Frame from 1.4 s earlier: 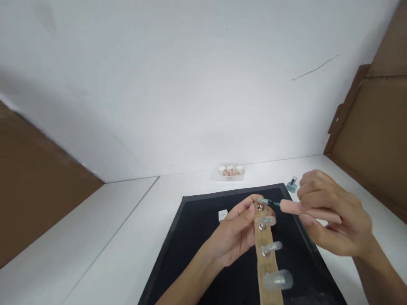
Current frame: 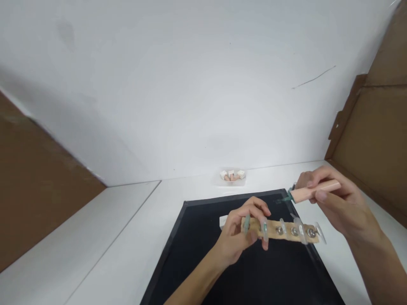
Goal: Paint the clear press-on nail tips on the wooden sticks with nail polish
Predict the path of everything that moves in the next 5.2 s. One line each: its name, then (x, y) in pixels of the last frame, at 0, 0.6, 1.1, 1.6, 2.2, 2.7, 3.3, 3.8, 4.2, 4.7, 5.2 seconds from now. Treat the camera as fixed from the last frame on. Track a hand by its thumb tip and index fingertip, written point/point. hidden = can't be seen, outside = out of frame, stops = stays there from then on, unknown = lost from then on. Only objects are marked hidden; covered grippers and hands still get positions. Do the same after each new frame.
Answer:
wooden stick with clear nail tips: (280, 230) (280, 244) (284, 243) stops
nail polish brush with pink handle: (310, 192) (289, 205) (282, 207) (281, 211) (278, 211) (291, 202) (284, 207) stops
left hand: (259, 235)/(268, 231) (272, 230)/(262, 225) (271, 228)/(261, 223) (271, 227)/(260, 225) (271, 227)/(260, 224) (269, 229)/(263, 221) (269, 230)/(262, 224) (268, 230)/(260, 224) (271, 230)/(261, 224) stops
right hand: (317, 190)/(311, 191) (293, 200)/(287, 202) (287, 205)/(283, 206) (284, 217)/(286, 214) (285, 213)/(290, 223) (292, 206)/(298, 214) (285, 202)/(279, 203) (283, 202)/(278, 201) (287, 207)/(283, 207) (292, 209)/(282, 213) (295, 203)/(288, 221)

